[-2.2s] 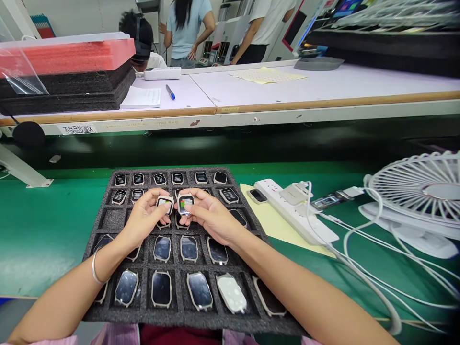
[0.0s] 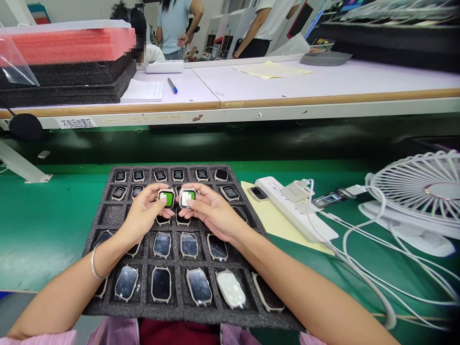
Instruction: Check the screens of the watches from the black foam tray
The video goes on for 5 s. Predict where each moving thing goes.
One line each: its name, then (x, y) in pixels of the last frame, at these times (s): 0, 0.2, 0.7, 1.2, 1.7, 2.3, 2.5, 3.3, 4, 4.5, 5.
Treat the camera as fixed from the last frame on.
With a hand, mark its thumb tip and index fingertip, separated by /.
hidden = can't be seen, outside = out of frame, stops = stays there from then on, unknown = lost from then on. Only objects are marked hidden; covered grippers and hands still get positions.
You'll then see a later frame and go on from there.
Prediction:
silver square smartwatch: (166, 198) (167, 197) (169, 202) (168, 197) (169, 198) (168, 199) (167, 200) (150, 195) (120, 208) (118, 214) (117, 214)
silver square smartwatch: (188, 197) (188, 197) (191, 200) (189, 198) (192, 198) (194, 201) (196, 201) (183, 202) (174, 217) (138, 211) (129, 218)
left hand: (171, 199)/(167, 188) (171, 201)/(167, 186) (170, 196)/(169, 190) (172, 207)/(169, 185) (169, 207)/(169, 187) (169, 205)/(169, 188) (164, 195)/(167, 189) (163, 197)/(155, 185) (119, 215)/(118, 200) (117, 218)/(112, 209) (119, 222)/(117, 205)
right hand: (186, 201)/(183, 188) (185, 205)/(183, 187) (188, 194)/(186, 192) (185, 209)/(184, 189) (184, 204)/(186, 191) (187, 195)/(189, 192) (193, 187)/(191, 192) (187, 193)/(178, 187) (175, 210)/(169, 201) (141, 221)/(134, 204) (135, 221)/(130, 210)

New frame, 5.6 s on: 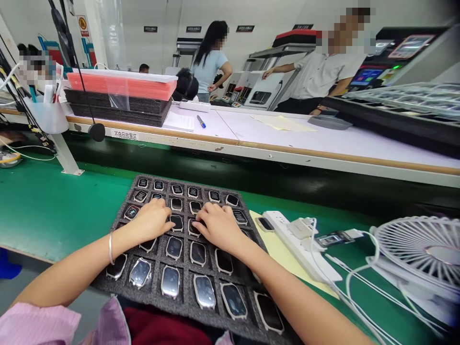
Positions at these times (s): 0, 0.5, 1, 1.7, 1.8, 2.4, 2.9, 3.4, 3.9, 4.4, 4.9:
silver square smartwatch: (176, 222) (186, 202) (178, 209) stops
silver square smartwatch: (194, 227) (200, 209) (191, 219) (195, 214) stops
left hand: (171, 223)/(168, 218) (188, 204)/(184, 200) (185, 213)/(184, 207) (185, 214)/(184, 205) (186, 213)/(184, 204) (187, 213)/(185, 204) stops
right hand: (194, 221)/(197, 222) (197, 215)/(205, 215) (193, 218)/(186, 214) (202, 216)/(190, 206) (202, 216)/(190, 205) stops

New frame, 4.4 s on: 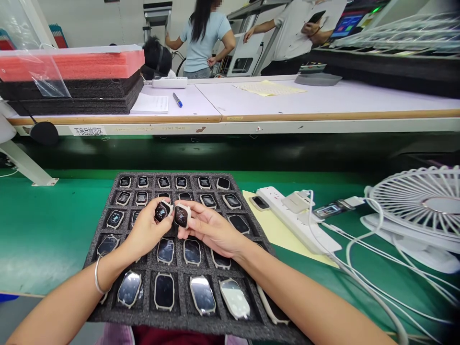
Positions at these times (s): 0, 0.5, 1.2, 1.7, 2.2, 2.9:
silver square smartwatch: (162, 211) (163, 212) (168, 208) (170, 212) stops
silver square smartwatch: (182, 217) (181, 217) (193, 208) (190, 210) stops
left hand: (173, 214)/(171, 200) (174, 216)/(171, 201) (169, 203)/(168, 194) (174, 213)/(171, 203) (175, 216)/(172, 203) (177, 218)/(174, 205)
right hand: (187, 221)/(176, 204) (187, 222)/(176, 205) (195, 205)/(187, 197) (190, 217)/(184, 200) (188, 213)/(184, 202) (187, 217)/(184, 203)

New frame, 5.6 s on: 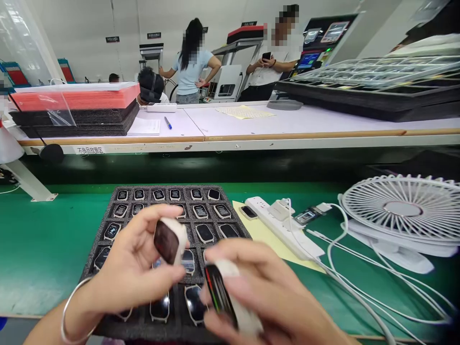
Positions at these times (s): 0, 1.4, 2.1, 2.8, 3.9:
silver square smartwatch: (170, 241) (165, 196) stops
silver square smartwatch: (226, 295) (180, 194) stops
left hand: (185, 267)/(175, 211) (167, 203)/(166, 187) stops
right hand: (211, 293)/(216, 256) (184, 203)/(178, 187) stops

